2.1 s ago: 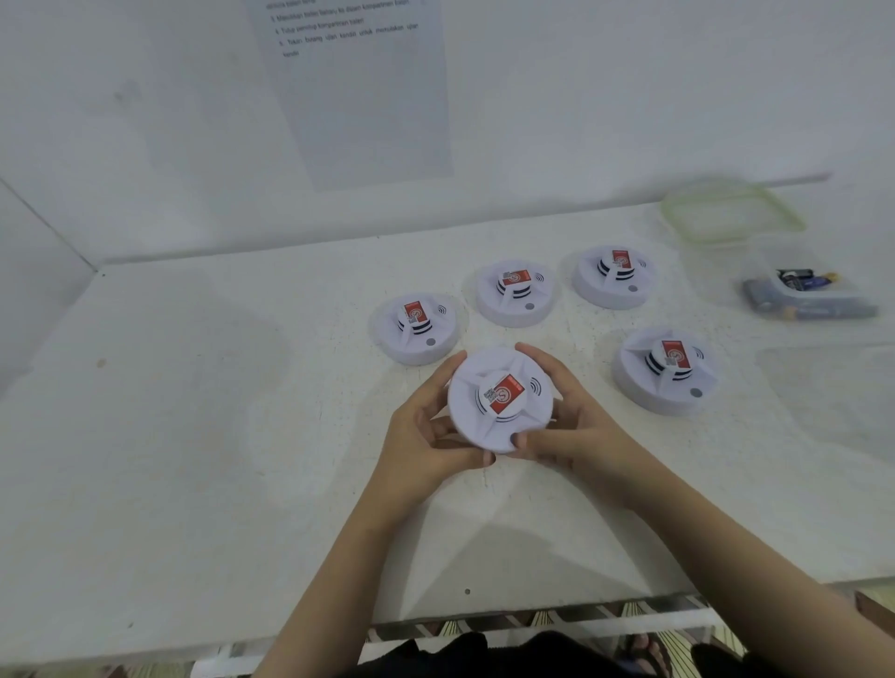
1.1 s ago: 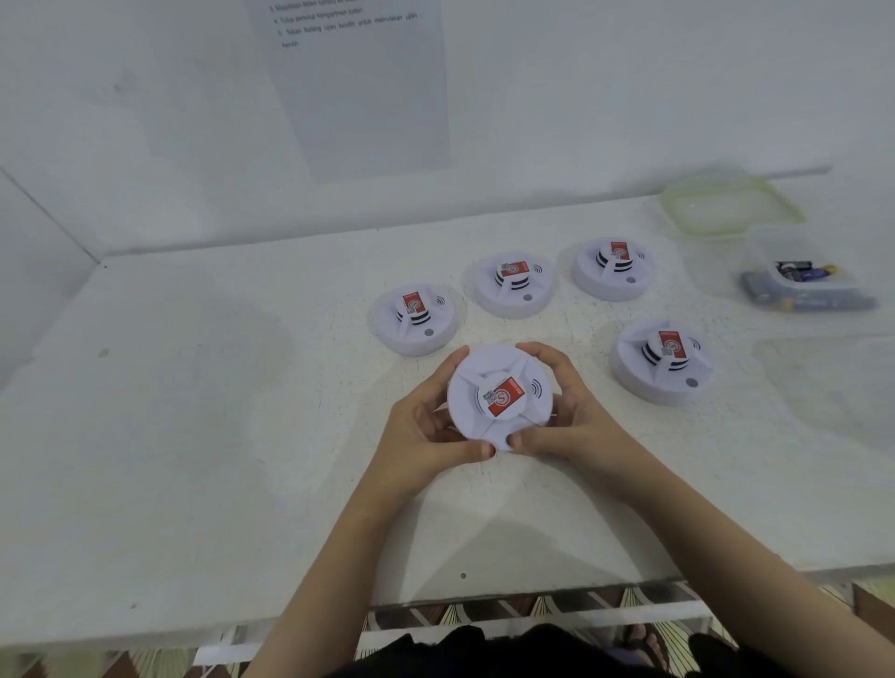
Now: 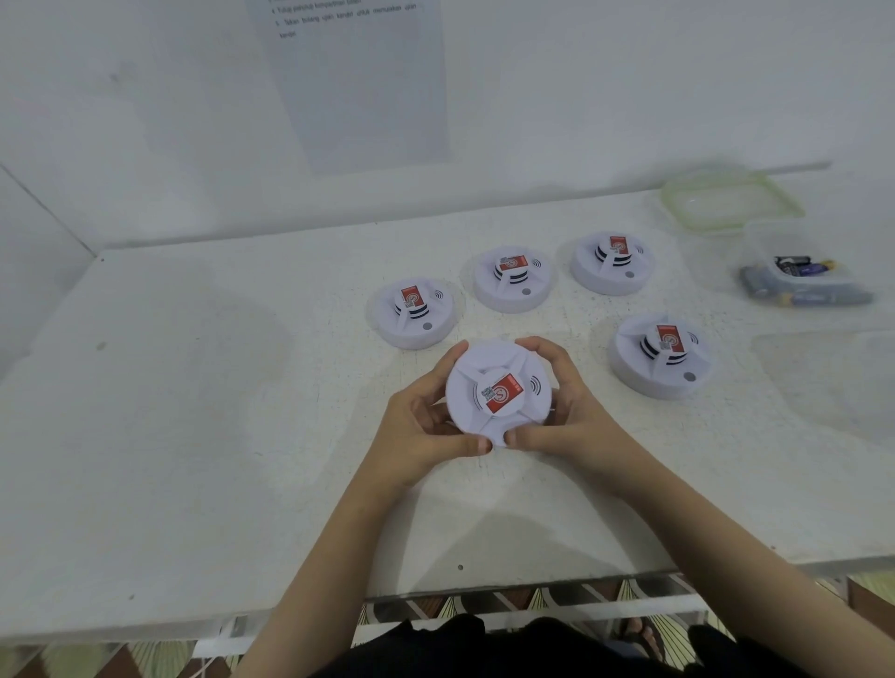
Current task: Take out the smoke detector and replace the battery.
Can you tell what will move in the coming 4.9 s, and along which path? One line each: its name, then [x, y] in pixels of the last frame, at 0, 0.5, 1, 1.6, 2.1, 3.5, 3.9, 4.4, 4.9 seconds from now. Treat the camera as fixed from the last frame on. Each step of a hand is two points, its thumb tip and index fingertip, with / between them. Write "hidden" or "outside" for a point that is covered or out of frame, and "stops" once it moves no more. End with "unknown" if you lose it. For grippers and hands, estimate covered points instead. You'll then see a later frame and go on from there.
right hand: [505, 441]/[509, 349] [505, 442]/[507, 353] [504, 443]/[510, 358] [522, 427]/[509, 357] [526, 427]/[508, 356] [524, 421]/[506, 350] stops

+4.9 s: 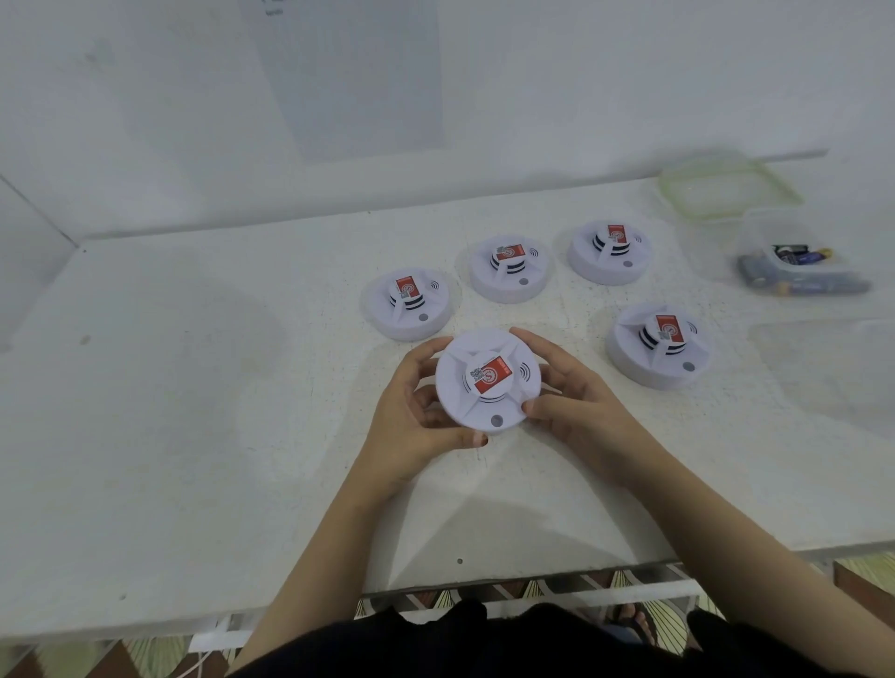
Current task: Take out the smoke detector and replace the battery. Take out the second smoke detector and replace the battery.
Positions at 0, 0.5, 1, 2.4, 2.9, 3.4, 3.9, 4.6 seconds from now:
white round smoke detector: [660, 344] [660, 344] [660, 344] [591, 368] [590, 373] [586, 383] [576, 385] [612, 351]
white plastic mounting plate: hidden hidden hidden [606, 368] [599, 371] [596, 382] [620, 364] [673, 388]
left hand: [488, 444]/[456, 348] [498, 440]/[459, 351] [508, 421]/[465, 337] [596, 383]/[588, 304] [587, 459]/[597, 310] [573, 459]/[591, 327] [582, 451]/[592, 321] [625, 415]/[612, 294]
right hand: [524, 412]/[505, 339] [521, 403]/[509, 339] [595, 369]/[594, 318] [602, 440]/[642, 295] [610, 412]/[589, 327] [599, 431]/[569, 333] [629, 409]/[622, 327] [691, 352]/[682, 317]

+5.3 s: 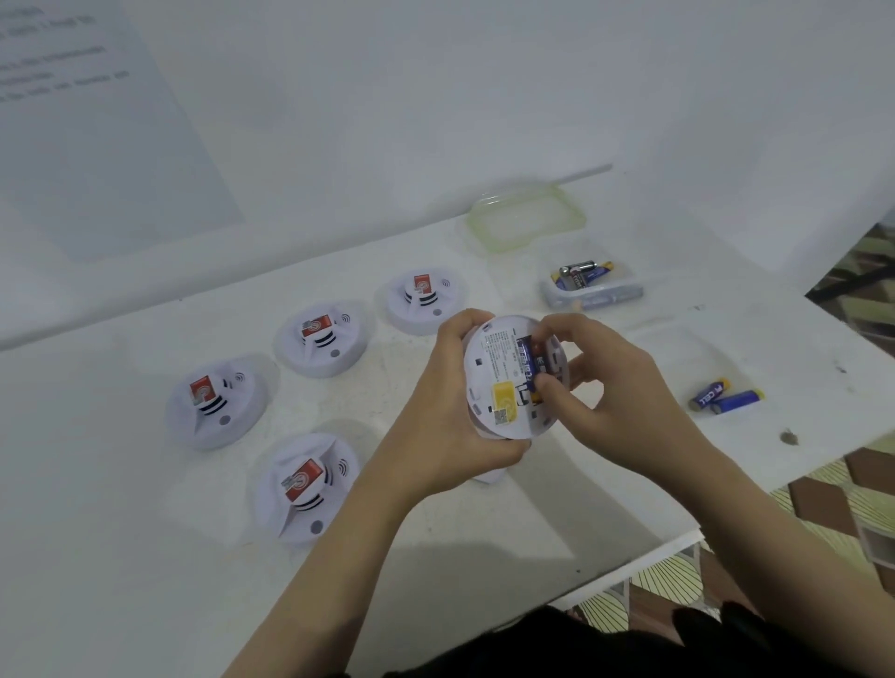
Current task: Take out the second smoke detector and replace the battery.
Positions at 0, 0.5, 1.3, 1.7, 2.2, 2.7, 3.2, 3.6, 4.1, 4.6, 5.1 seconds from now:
white round smoke detector: [515, 377] [594, 368] [646, 329] [674, 329] [671, 315] [671, 304] [645, 308] [611, 300] [552, 266] [554, 254] [578, 259]
red and dark blue battery: [541, 361] [644, 343] [772, 366] stops
blue and yellow battery: [529, 368] [595, 362] [642, 329] [668, 333] [672, 329] [675, 314] [684, 417] stops
blue and yellow battery: hidden hidden hidden hidden hidden hidden hidden [630, 263] [630, 263] [598, 270] [613, 227]
left hand: [534, 439]/[501, 320] [613, 428]/[581, 310] [666, 388]/[628, 279] [694, 385]/[673, 269] [688, 374]/[679, 255] [687, 366]/[661, 254] [666, 370]/[623, 269] [656, 352]/[576, 269] [602, 308]/[521, 242] [585, 296]/[525, 231] [614, 307]/[547, 229]
right hand: [538, 378]/[530, 335] [606, 364]/[622, 333] [701, 346]/[685, 293] [704, 356]/[681, 288] [719, 338]/[670, 308] [723, 322]/[702, 295] [759, 346]/[723, 334] [749, 328]/[720, 322] [668, 260]/[651, 259] [614, 266]/[600, 265] [622, 212]/[621, 202]

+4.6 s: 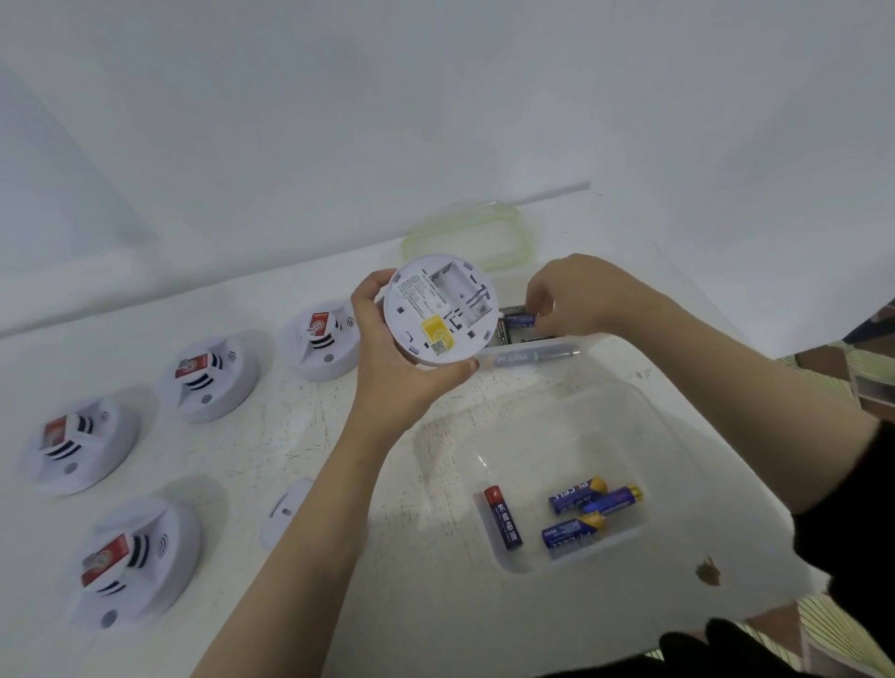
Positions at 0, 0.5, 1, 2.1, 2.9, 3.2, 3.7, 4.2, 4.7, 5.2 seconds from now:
white round smoke detector: [439, 310] [449, 326] [449, 318] [410, 308] [388, 334] [364, 364] [278, 431] [188, 506] [190, 531] [276, 558]
white plastic mounting plate: [289, 516] [289, 516] [289, 516] [289, 516] [289, 516] [289, 516] [289, 516] [289, 516] [351, 481] [291, 555]
blue and yellow battery: [523, 320] [494, 289] [490, 308] [438, 293] [422, 307] [403, 342] [320, 406] [227, 490] [226, 519] hidden
black and silver battery: [511, 317] [511, 317] hidden [502, 319] [416, 329] [385, 354] [306, 410] [219, 491] [222, 514] hidden
left hand: [472, 364]/[406, 280] [483, 391]/[422, 283] [483, 381]/[416, 273] [450, 365]/[379, 271] [426, 400]/[361, 297] [393, 440]/[331, 319] [303, 513]/[246, 369] [208, 595]/[182, 437] [194, 629]/[192, 463] [263, 652]/[279, 488]
right hand: [541, 317]/[528, 314] [507, 270]/[504, 259] [500, 283]/[463, 258] [493, 318]/[489, 303] [441, 351]/[427, 338] [392, 385]/[376, 294] [308, 453]/[299, 353] [252, 551]/[288, 458] [328, 520]/[386, 453] [272, 623]/[296, 509]

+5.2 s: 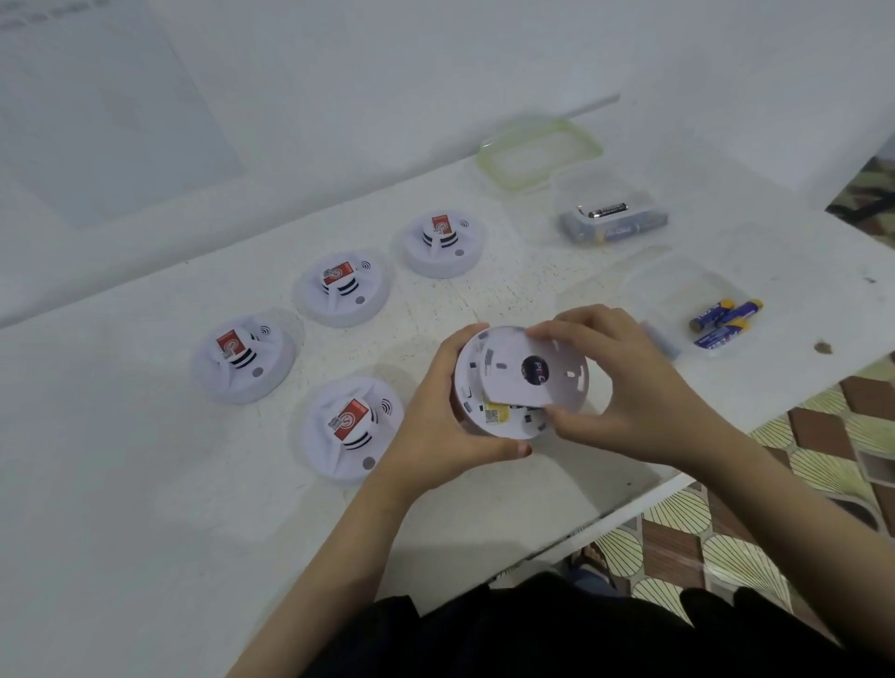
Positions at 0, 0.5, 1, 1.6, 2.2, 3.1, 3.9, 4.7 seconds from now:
white round smoke detector: [509, 383] [513, 389] [513, 390] [519, 390] [532, 369] stops
white plastic mounting plate: [533, 369] [521, 385] [519, 386] [529, 385] hidden hidden hidden hidden
left hand: [527, 445]/[487, 336] [529, 449]/[497, 341] [527, 450]/[498, 341] [539, 453]/[488, 338] [541, 424]/[494, 340] [522, 433]/[491, 340] stops
right hand: [548, 408]/[529, 333] [544, 412]/[508, 352] [511, 418]/[497, 356] [504, 407]/[512, 338] [583, 355]/[536, 319] [548, 418]/[541, 323] [547, 421]/[542, 321] [574, 400]/[543, 324]

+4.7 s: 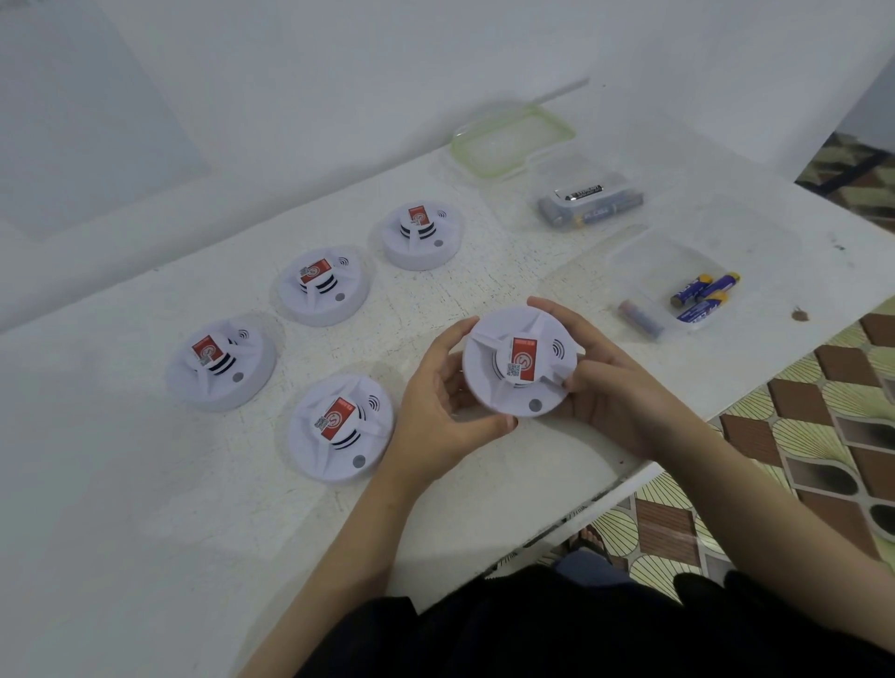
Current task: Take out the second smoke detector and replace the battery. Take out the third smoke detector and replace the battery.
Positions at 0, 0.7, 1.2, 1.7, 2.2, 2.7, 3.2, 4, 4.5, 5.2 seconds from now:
white round smoke detector: [519, 361] [516, 363] [508, 358] [510, 359] [506, 354] [507, 358] [504, 363] [413, 387] stops
white round smoke detector: [221, 362] [221, 362] [221, 362] [221, 362] [221, 362] [221, 362] [221, 362] [221, 362] [208, 348] [354, 332]
left hand: [518, 416]/[477, 328] [519, 418]/[478, 329] [520, 414]/[473, 327] [521, 413]/[473, 326] [521, 406]/[472, 325] [523, 399]/[491, 327] [529, 400]/[487, 330] [284, 361]/[237, 320] [246, 378]/[204, 324] [374, 401]/[313, 289]
right hand: [563, 383]/[526, 308] [559, 377]/[530, 307] [555, 376]/[527, 306] [557, 375]/[529, 306] [548, 356]/[532, 314] [547, 355]/[530, 315] [545, 357]/[525, 319] [443, 339]/[422, 319] [409, 352]/[392, 336] [372, 364]/[342, 275]

